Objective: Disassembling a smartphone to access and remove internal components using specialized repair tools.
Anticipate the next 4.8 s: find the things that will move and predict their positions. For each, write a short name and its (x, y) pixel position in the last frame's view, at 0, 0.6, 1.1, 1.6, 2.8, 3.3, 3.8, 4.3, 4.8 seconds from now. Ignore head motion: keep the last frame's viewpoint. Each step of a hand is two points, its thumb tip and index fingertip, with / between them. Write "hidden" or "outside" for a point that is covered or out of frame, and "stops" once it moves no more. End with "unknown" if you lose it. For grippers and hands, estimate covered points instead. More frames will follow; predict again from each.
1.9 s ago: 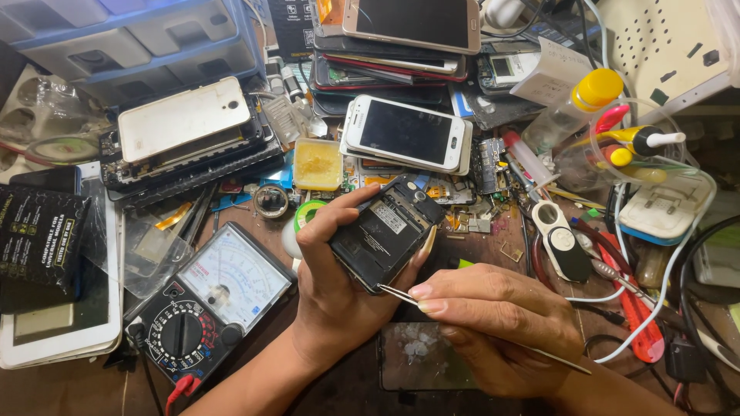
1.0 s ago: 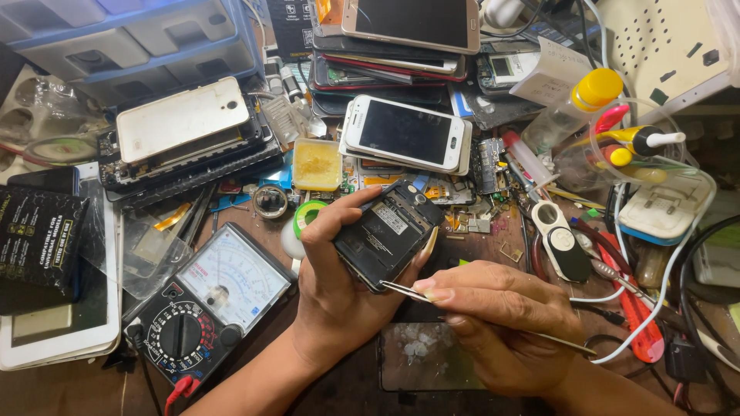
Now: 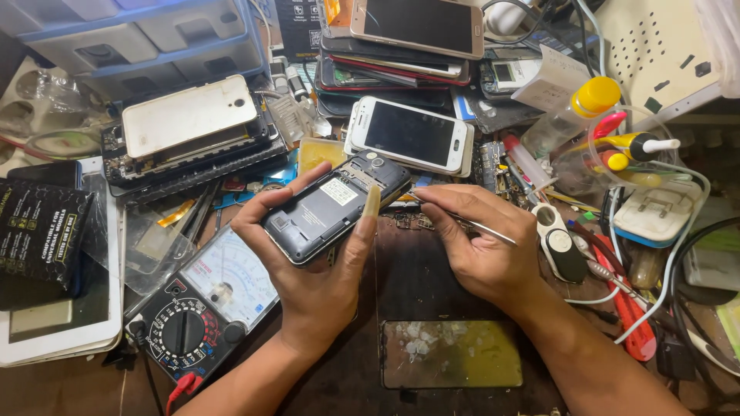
smartphone circuit board and display assembly: (335, 208) (350, 208) (407, 236) (419, 238) (327, 192) (361, 210) (385, 213) (424, 206) (422, 253)
metal tweezers: (465, 220) (522, 211) (547, 200) (526, 229) hidden hidden (500, 233) (543, 214) (522, 213)
dark phone rear housing frame: (335, 208) (352, 207) (413, 236) (435, 233) (410, 226) (363, 225) (322, 225) stops
left hand: (365, 218)/(292, 199) (383, 223)/(314, 187) (427, 270)/(376, 187) (435, 283)/(395, 189) (335, 223)/(280, 175) (393, 246)/(323, 187) (404, 253)/(351, 189) (420, 269)/(398, 192) (404, 241)/(441, 219)
right hand: (427, 206)/(418, 192) (499, 195)/(475, 188) (460, 281)/(451, 202) (479, 264)/(463, 203) (423, 256)/(437, 186) (373, 283)/(395, 221) (448, 234)/(457, 206) (480, 206)/(486, 177) (457, 215)/(437, 190)

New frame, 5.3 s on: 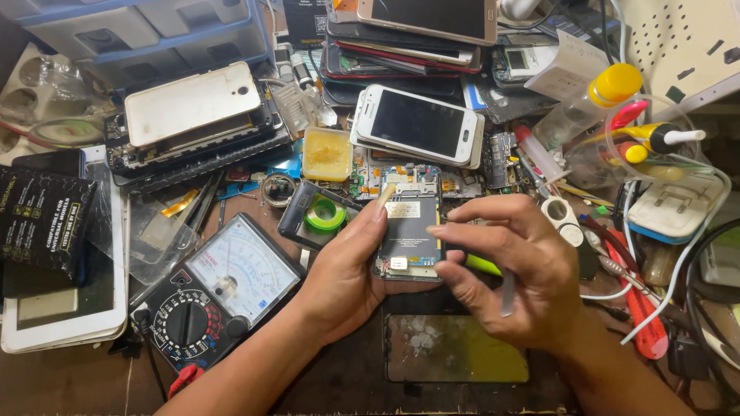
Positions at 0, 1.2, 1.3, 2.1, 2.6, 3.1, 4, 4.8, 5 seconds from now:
smartphone circuit board and display assembly: (410, 228) (411, 213) (412, 210) (414, 206) (431, 226) (432, 228) (434, 231) (434, 226) (433, 223)
metal tweezers: (508, 289) (451, 313) (451, 313) (465, 304) (478, 280) (472, 274) (476, 268) (550, 220) (538, 214)
left hand: (382, 211)/(417, 192) (386, 214)/(419, 190) (386, 215)/(416, 191) (384, 217)/(413, 182) (407, 228)/(435, 204) stops
right hand: (443, 264)/(439, 232) (420, 281)/(416, 259) (420, 282)/(415, 258) (429, 268)/(419, 252) (435, 257)/(438, 250) (433, 258)/(438, 259) (438, 250)/(445, 258) (504, 195)/(490, 196) (491, 197)/(484, 192)

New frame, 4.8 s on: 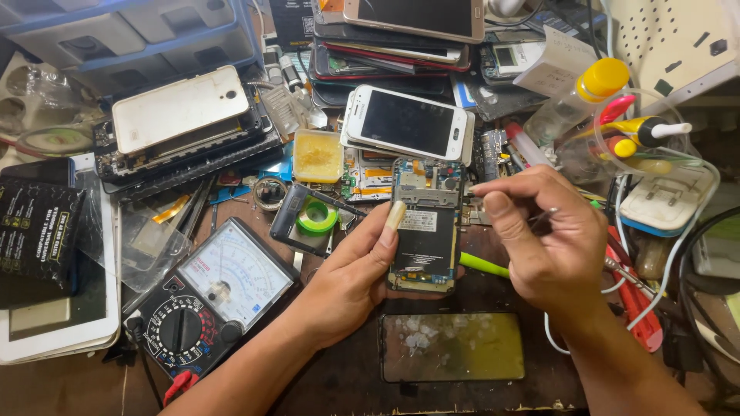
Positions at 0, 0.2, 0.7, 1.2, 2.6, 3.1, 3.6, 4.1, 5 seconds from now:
smartphone circuit board and display assembly: (424, 225) (423, 223) (422, 222) (406, 211) (399, 226) (400, 227) (416, 285) (413, 300) (411, 300)
metal tweezers: (539, 217) (528, 212) (512, 221) (495, 230) (430, 266) (432, 266) (575, 226) (529, 219) (487, 280)
small cream flex strip: hidden hidden hidden hidden hidden hidden (425, 359) (400, 373) (404, 373)
left hand: (397, 231)/(430, 202) (394, 231)/(428, 205) (408, 237)/(426, 203) (410, 245)/(407, 190) (285, 216)/(379, 176) (292, 220)/(376, 182) (427, 276)/(419, 237) (438, 277)/(434, 257) (429, 278)/(429, 250)
right hand: (493, 193)/(480, 194) (481, 196)/(473, 190) (449, 224)/(464, 220) (448, 226)/(441, 196) (401, 273)/(422, 201) (400, 276)/(426, 209) (541, 218)/(494, 202) (489, 230)/(483, 206) (434, 276)/(429, 251)

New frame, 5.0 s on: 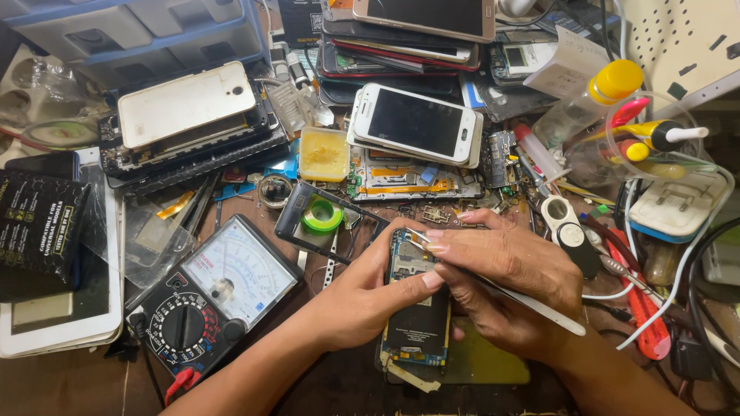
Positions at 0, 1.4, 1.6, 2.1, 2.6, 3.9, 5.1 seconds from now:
smartphone circuit board and display assembly: (417, 303) (417, 303) (421, 301) (419, 303) (420, 306) (424, 308) (414, 250)
metal tweezers: (497, 284) (504, 273) (527, 256) (528, 258) (525, 262) (539, 306) (489, 253)
small cream flex strip: (410, 377) (410, 375) (404, 371) (396, 371) (389, 373) hidden (399, 349)
left hand: (437, 281)/(436, 252) (437, 276)/(438, 249) (444, 291)/(451, 254) (449, 300)/(449, 275) (448, 305)/(451, 275) (444, 327)/(449, 298) (381, 219)/(412, 179)
right hand: (443, 279)/(438, 253) (452, 261)/(446, 242) (475, 253)/(470, 229) (472, 263)/(470, 244) (469, 265)/(459, 246) (470, 304)/(460, 289) (462, 246)/(458, 217)

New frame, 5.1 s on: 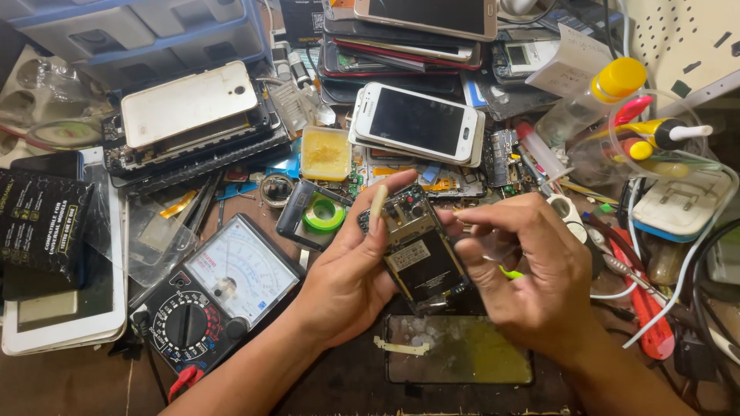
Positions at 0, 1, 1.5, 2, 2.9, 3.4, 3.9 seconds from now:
smartphone circuit board and display assembly: (416, 250) (411, 240) (415, 247) (427, 243) (418, 237) (438, 225) (448, 217)
metal tweezers: (491, 252) (455, 225) (473, 222) (477, 210) (454, 233) (473, 234) hidden
phone front frame with clear touch glass: hidden (371, 200) (379, 216) (389, 229) (381, 237) (394, 240) (402, 246)
left hand: (383, 218)/(414, 178) (336, 212)/(402, 179) (333, 206)/(413, 189) (380, 244)/(413, 185) (436, 274)/(395, 201) (422, 274)/(398, 195) (401, 234)/(402, 186)
right hand: (464, 246)/(460, 216) (425, 265)/(440, 221) (451, 245)/(454, 236) (458, 231)/(454, 222) (426, 290)/(428, 218) (459, 270)/(439, 215) (491, 232)/(436, 215)

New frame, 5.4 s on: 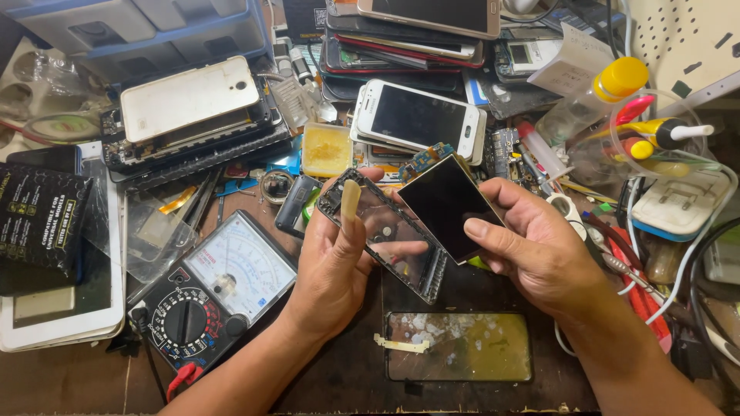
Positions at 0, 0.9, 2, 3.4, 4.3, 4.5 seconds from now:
smartphone circuit board and display assembly: (449, 206) (457, 192) (459, 200) (396, 249) (419, 297) (418, 297)
metal tweezers: hidden (512, 168) (527, 219) (431, 369) (494, 239) (494, 239)
phone front frame with clear touch glass: (385, 235) (384, 236) (391, 229) (404, 209) (431, 238) (430, 238)
left hand: (355, 217)/(377, 174) (354, 213)/(378, 174) (361, 210)/(379, 164) (362, 204)/(392, 183) (406, 250)/(433, 218) (410, 245)/(438, 213)
right hand: (470, 225)/(466, 204) (498, 202)/(503, 189) (494, 232)/(509, 214) (402, 351)/(399, 301) (449, 238)/(448, 223) (446, 242)/(451, 241)

